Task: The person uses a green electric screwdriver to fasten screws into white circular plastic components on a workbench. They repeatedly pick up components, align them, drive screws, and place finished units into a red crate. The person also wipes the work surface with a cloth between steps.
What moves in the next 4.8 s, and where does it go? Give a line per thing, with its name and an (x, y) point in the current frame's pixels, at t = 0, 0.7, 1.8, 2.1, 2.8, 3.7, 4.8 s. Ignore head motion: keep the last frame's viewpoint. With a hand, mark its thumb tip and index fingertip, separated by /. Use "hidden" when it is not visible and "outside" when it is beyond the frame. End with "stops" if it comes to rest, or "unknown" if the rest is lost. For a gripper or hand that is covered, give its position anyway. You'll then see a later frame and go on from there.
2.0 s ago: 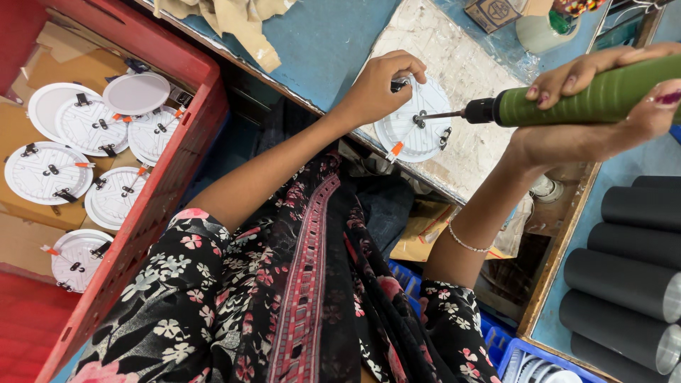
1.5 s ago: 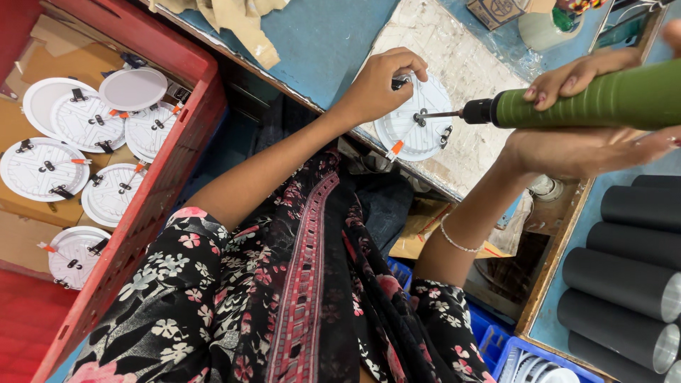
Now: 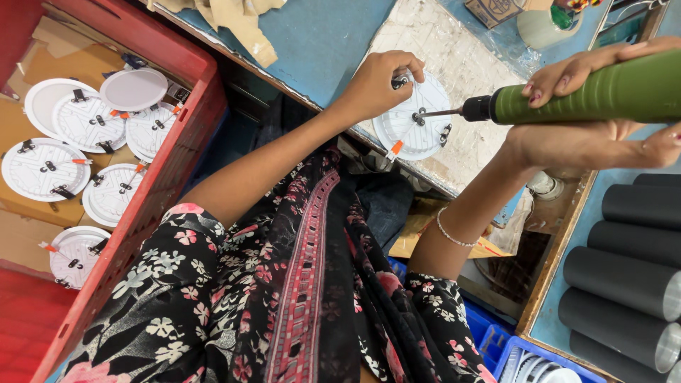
green electric screwdriver: (580, 98) (572, 95) (643, 186) (652, 210) outside stops
white round LED light housing: (413, 117) (413, 121) (433, 127) (455, 112) (462, 124) (411, 110) (423, 133)
left hand: (409, 87)/(415, 80) (405, 89)/(414, 87) (447, 123)/(451, 113) (484, 101)/(482, 95) (499, 59)/(501, 67) (415, 23)/(420, 22) outside
right hand: outside/(616, 59) (668, 165)/(598, 66) outside outside (589, 204)/(584, 188) (448, 137)/(453, 128) outside

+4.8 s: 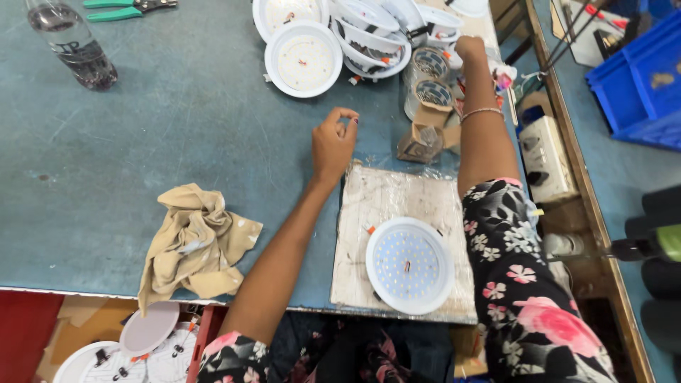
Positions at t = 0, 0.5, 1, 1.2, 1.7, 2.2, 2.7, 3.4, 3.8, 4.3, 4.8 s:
white round LED light housing: (410, 266) (410, 266) (410, 266) (410, 266) (394, 273) (434, 301) (441, 329) (443, 321) (440, 302) (433, 293) (426, 277)
white round diffuser cover: hidden hidden (533, 167) (570, 348) (456, 355) (439, 363) (432, 358) (444, 348) (436, 317) (427, 308) (428, 280)
left hand: (355, 120)/(354, 117) (353, 121)/(353, 120) (356, 130)/(359, 129) (396, 185)/(401, 185) (412, 258)/(404, 246) (421, 288)/(402, 293) (444, 347)/(462, 321) (449, 343)/(461, 305) (447, 326)/(449, 285) (436, 299)/(439, 269) (428, 277)/(418, 241)
right hand: (449, 41)/(457, 40) (458, 31)/(469, 26) (634, 163)/(664, 137) (597, 375)/(589, 349) (492, 374)/(498, 357) outside (453, 382)/(451, 375) (457, 354)/(457, 342) (446, 320)/(462, 318) (442, 303)/(460, 298) (441, 304)/(434, 280)

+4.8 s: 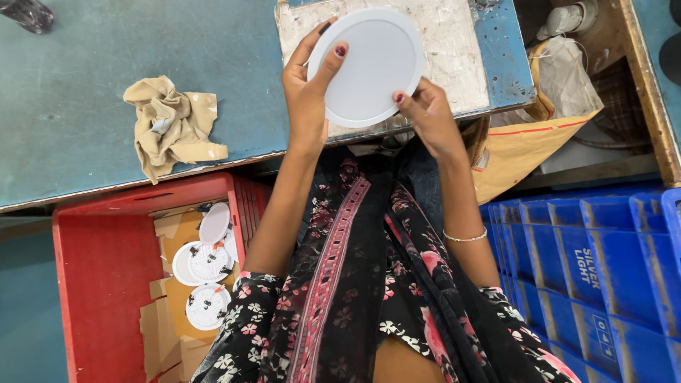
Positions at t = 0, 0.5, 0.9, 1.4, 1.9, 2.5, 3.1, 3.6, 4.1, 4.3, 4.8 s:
white round LED light housing: (366, 67) (373, 91) (380, 111) (376, 117) (384, 121) stops
left hand: (342, 53)/(332, 24) (386, 105)/(372, 50) (392, 129)/(376, 60) (385, 133)/(365, 72) (383, 134)/(388, 102) (387, 136)/(393, 107) (385, 134)/(389, 105) (392, 131)/(398, 99) (400, 128)/(407, 96) (401, 130)/(407, 100) (391, 130)/(398, 97)
right hand: (397, 92)/(392, 74) (405, 99)/(404, 65) (389, 103)/(386, 93) (381, 79)/(392, 96) (387, 80)/(397, 102) (417, 47)/(415, 40) (407, 37)/(407, 34) (406, 124)/(403, 124) (403, 122)/(415, 119) (403, 124)/(415, 116) outside

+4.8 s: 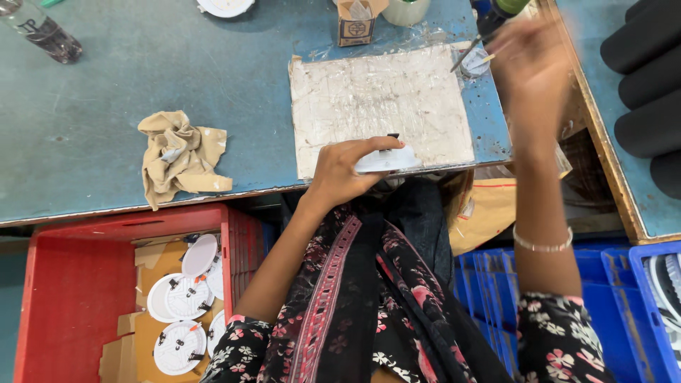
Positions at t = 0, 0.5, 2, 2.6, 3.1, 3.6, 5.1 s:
green electric screwdriver: (502, 11) (548, 31) (483, 110) (483, 113) (487, 110) (482, 114) (368, 132)
white round LED light housing: (385, 160) (382, 153) (379, 150) (378, 150) (378, 149) (372, 146) (372, 147)
left hand: (391, 171)/(399, 144) (388, 166)/(393, 139) (383, 160)/(394, 136) (383, 161)/(392, 136) (386, 159)/(393, 135) (386, 157)/(385, 131) (384, 157)/(383, 130)
right hand: (494, 60)/(494, 59) outside (648, 116)/(547, 75) (659, 120)/(552, 78) (659, 98)/(554, 73) outside/(567, 63) (625, 139)/(483, 81)

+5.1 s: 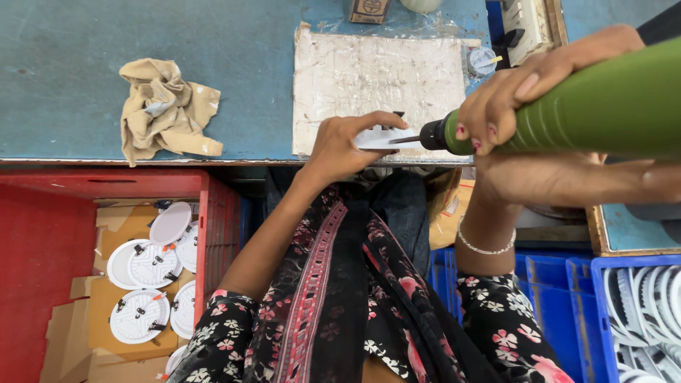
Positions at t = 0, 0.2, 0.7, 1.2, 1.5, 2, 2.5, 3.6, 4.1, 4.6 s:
green electric screwdriver: (553, 115) (550, 101) (588, 85) (593, 68) outside stops
white round LED light housing: (385, 138) (386, 139) (384, 141) (380, 140) (358, 131) (385, 131) (376, 155) (369, 148) (373, 144) (374, 144)
left hand: (395, 150)/(401, 123) (393, 150)/(401, 124) (392, 154)/(400, 126) (385, 155)/(382, 110) (334, 121)/(325, 101) (381, 150)/(368, 102) (373, 161)/(378, 111) (372, 156)/(374, 122) (375, 156)/(376, 129) (373, 156)/(381, 133)
right hand: outside/(538, 86) (678, 100)/(554, 64) outside/(613, 47) (564, 14)/(560, 5) (420, 138)/(448, 111) (412, 154)/(411, 118) (376, 176)/(386, 136) (380, 114)/(383, 134) (423, 86)/(404, 99) (406, 89)/(405, 83)

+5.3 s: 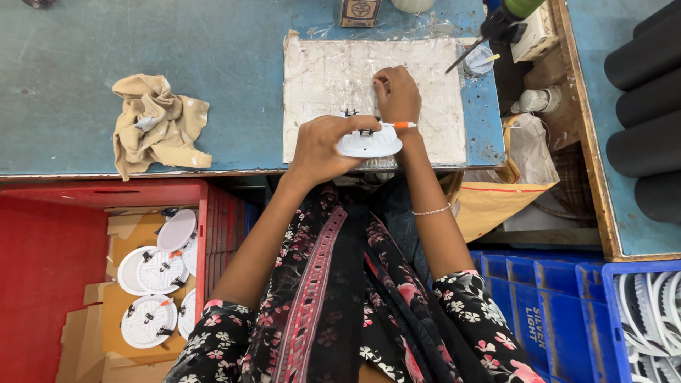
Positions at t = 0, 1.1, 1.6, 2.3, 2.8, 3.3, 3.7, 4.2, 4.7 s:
green electric screwdriver: (511, 14) (511, 14) (511, 14) (551, 9) (483, 98) (382, 146) (384, 148) (369, 150) (383, 139)
left hand: (372, 148)/(372, 126) (376, 146)/(377, 121) (378, 147)/(380, 120) (376, 144)/(374, 117) stops
right hand: (376, 82)/(378, 79) (372, 148)/(372, 143) (388, 133)/(393, 127) outside outside/(555, 41) (662, 163)/(527, 62) (659, 171)/(523, 64) (649, 172)/(527, 61) (651, 164)/(522, 61)

